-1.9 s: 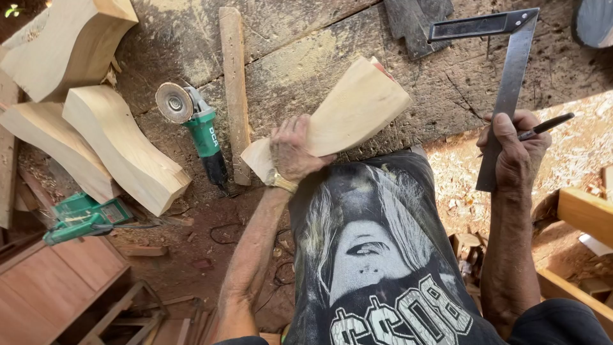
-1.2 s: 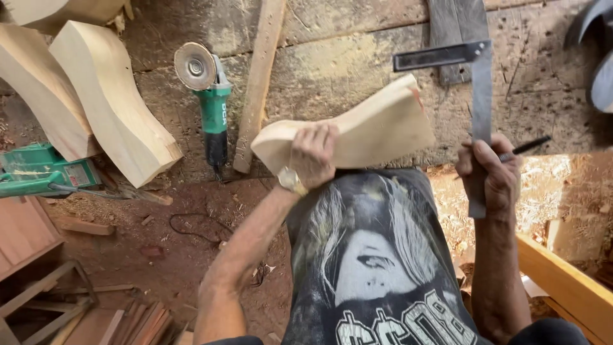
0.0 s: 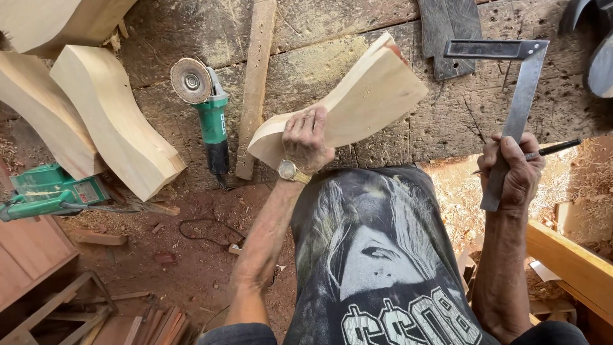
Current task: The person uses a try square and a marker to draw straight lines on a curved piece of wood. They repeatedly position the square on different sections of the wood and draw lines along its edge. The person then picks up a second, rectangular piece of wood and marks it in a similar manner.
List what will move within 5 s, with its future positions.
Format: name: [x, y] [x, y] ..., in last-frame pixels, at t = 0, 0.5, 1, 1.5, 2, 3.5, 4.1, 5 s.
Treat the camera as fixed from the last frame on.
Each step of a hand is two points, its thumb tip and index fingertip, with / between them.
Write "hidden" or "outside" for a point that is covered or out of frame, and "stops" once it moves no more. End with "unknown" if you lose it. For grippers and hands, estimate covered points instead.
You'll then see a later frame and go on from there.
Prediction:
curved pale wood block: [345, 110] [353, 149] [329, 142] [329, 138] [335, 121] [335, 110] stops
metal try square: [523, 96] [491, 89] [382, 154] [355, 140] [366, 131] [367, 124] [369, 127] [369, 122]
black marker pen: [551, 149] [533, 146] [434, 205] [378, 184] [404, 160] [400, 157] [404, 158] [403, 151]
left hand: [324, 137]/[322, 108] [342, 183]/[332, 143] [349, 157]/[318, 104] [337, 121]/[332, 103] [345, 116]/[341, 95] [346, 112]/[343, 88] [349, 113]/[345, 89] [361, 133]/[341, 84]
right hand: [508, 138]/[502, 143] [485, 140]/[482, 146] [401, 199]/[399, 196] [360, 181]/[366, 184] [382, 154]/[392, 162] [379, 153]/[389, 159] [382, 154]/[392, 163] [380, 150]/[390, 158]

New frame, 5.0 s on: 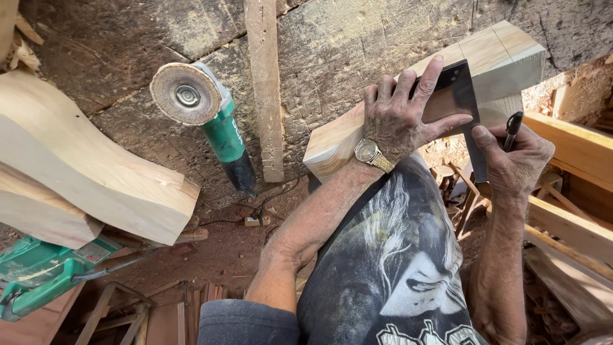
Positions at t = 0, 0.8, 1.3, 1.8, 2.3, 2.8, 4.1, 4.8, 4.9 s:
curved pale wood block: [429, 101] [435, 116] [449, 123] [448, 120] [436, 114] [442, 115] [510, 145] [525, 139] [513, 133]
metal try square: [466, 101] [469, 116] [474, 119] [478, 112] [467, 98] [467, 100] [552, 129] [564, 123] [558, 110]
black marker pen: [511, 130] [504, 198] [510, 193] [514, 174] [505, 135] [506, 139] [548, 181] [555, 161] [550, 153]
left hand: [468, 126]/[436, 60] [468, 137]/[441, 67] [472, 138]/[449, 71] [476, 136]/[451, 71] [470, 129]/[441, 62] [469, 133]/[446, 68] [511, 197]/[536, 196] [527, 177]/[611, 144] [521, 161]/[603, 131]
right hand: [476, 131]/[484, 136] [507, 166]/[499, 158] [504, 161]/[502, 154] [507, 143]/[511, 137] [486, 105]/[492, 102] [485, 109]/[490, 110] [528, 178]/[520, 170] [537, 157]/[527, 153] [535, 148]/[528, 144]

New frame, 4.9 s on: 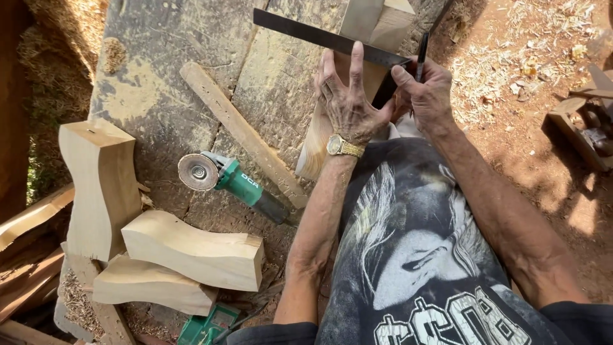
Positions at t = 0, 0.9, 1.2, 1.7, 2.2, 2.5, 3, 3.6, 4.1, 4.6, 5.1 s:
curved pale wood block: [352, 81] [345, 76] [342, 78] [340, 76] [338, 78] [338, 81] [339, 79] [339, 83] [331, 86] [332, 85] [339, 89]
metal try square: [356, 49] [354, 45] [358, 46] [356, 46] [355, 48] [356, 49] [353, 46] [336, 44] [332, 43] [336, 41] [350, 51]
black marker pen: [421, 59] [418, 49] [417, 50] [416, 47] [417, 47] [415, 48] [426, 39] [390, 75] [375, 56] [369, 51] [473, 71]
left hand: [392, 86]/[355, 44] [389, 83]/[344, 40] [388, 81]/[342, 41] [384, 79]/[340, 41] [384, 82]/[339, 43] [382, 82]/[338, 43] [383, 85]/[340, 43] [384, 94]/[347, 48] [375, 88]/[343, 47] [377, 83]/[345, 46] [389, 91]/[345, 51]
right hand: [398, 70]/[399, 70] [395, 62]/[396, 66] [396, 61]/[399, 66] [392, 61]/[397, 66] [393, 62]/[400, 67] [392, 62]/[397, 68] [398, 60]/[404, 64] [359, 71]/[374, 64] [356, 45]/[355, 43] [350, 41]/[346, 38] [427, 79]/[439, 79]

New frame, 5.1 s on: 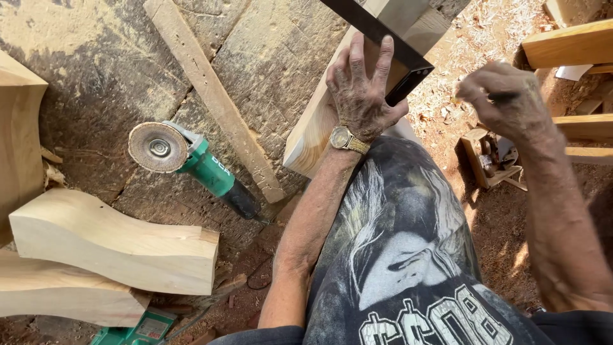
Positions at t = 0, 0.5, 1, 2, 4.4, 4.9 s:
curved pale wood block: [359, 77] [373, 59] [364, 32] [359, 51] hidden hidden
metal try square: [388, 38] [454, 32] [467, 46] [455, 18] [417, 50] [413, 47]
black marker pen: [498, 97] [502, 70] [519, 91] [512, 29] [452, 37] [448, 32]
left hand: [411, 93]/[388, 37] [360, 113]/[359, 50] [333, 98]/outside [346, 91]/[331, 45] unknown
right hand: [454, 92]/[459, 94] [481, 60]/[475, 75] [503, 87]/[493, 94] [475, 44]/[471, 43] [428, 53]/[419, 57] [424, 48]/[414, 53]

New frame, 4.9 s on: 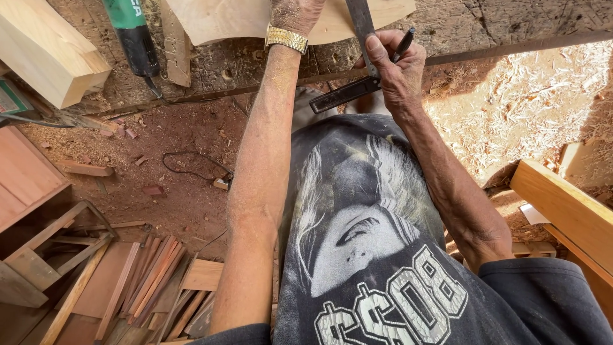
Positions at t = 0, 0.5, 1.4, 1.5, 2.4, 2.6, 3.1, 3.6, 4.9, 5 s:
metal try square: [365, 34] [364, 27] [357, 24] [357, 26] [358, 32] [358, 33] [359, 31] [358, 34] [356, 14] [357, 20]
black marker pen: [402, 46] [402, 43] [402, 87] [405, 89] [406, 93] [406, 94] [407, 92] [407, 96] [399, 48] [401, 42]
right hand: [371, 41]/[366, 44] [371, 37]/[367, 42] [381, 80]/[379, 90] [381, 83]/[380, 92] [380, 87]/[379, 99] [380, 88]/[379, 100] [380, 88]/[379, 100] [380, 91]/[379, 103] [372, 46]/[376, 55] [375, 46]/[380, 54]

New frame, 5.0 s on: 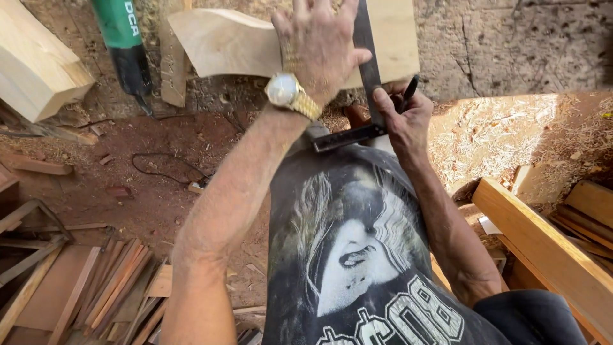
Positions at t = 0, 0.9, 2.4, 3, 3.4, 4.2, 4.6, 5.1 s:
curved pale wood block: [302, 43] [290, 63] hidden [274, 96] [258, 93] [178, 85] stops
metal try square: [370, 69] [353, 123] [363, 117] [484, 117] [465, 51] [300, 53] stops
black marker pen: [408, 93] [401, 58] [382, 117] [515, 69] [519, 32] outside [445, 64] [434, 62]
dark flat curved template: outside outside outside outside outside outside [323, 31] [302, 82]
left hand: [371, 54]/outside [357, 51]/outside unknown
right hand: [383, 94]/[386, 100] [391, 36]/[380, 22] [369, 114]/[364, 115] [484, 61]/[481, 71] [442, 16]/[479, 2] outside [389, 99]/[420, 38] [403, 121]/[414, 46]

